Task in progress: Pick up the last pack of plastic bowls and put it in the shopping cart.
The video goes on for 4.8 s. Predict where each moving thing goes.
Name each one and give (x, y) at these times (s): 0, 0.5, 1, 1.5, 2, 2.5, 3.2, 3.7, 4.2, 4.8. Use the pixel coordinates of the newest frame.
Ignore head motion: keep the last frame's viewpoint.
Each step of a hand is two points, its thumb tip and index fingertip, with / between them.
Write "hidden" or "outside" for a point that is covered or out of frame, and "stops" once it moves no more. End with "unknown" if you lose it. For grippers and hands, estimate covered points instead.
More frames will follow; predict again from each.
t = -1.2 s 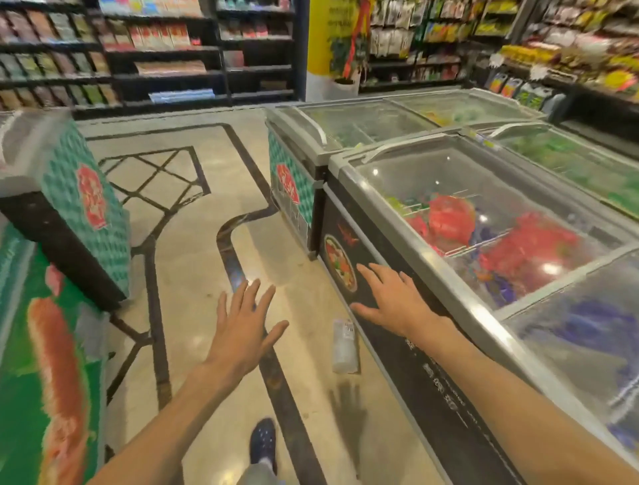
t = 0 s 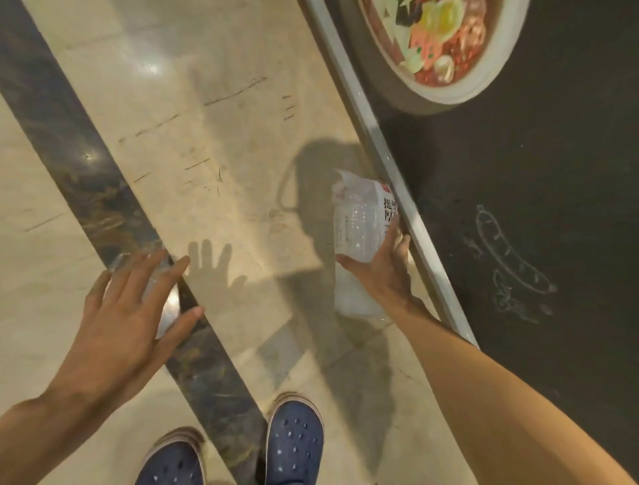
left hand: (197, 311)/(187, 263) (185, 287)/(177, 222) unknown
right hand: (334, 257)/(397, 216) (345, 256)/(408, 181) unknown

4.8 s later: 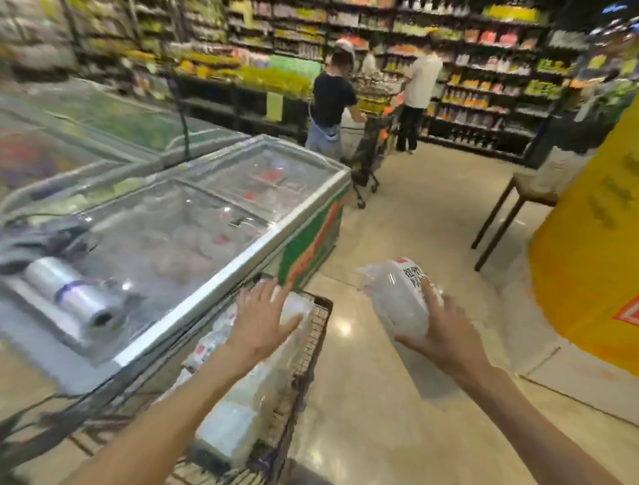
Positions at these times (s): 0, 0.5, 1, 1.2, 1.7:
clear pack of plastic bowls: (413, 325) (270, 289) (216, 367) (206, 380) (200, 396)
left hand: (300, 312)/(288, 283) (194, 318)/(165, 302) (171, 379)/(135, 379) (173, 392)/(137, 391) (171, 401)/(139, 404)
right hand: (391, 342)/(424, 284) (257, 302)/(266, 251) (201, 384)/(202, 333) (192, 397)/(192, 343) (177, 420)/(179, 364)

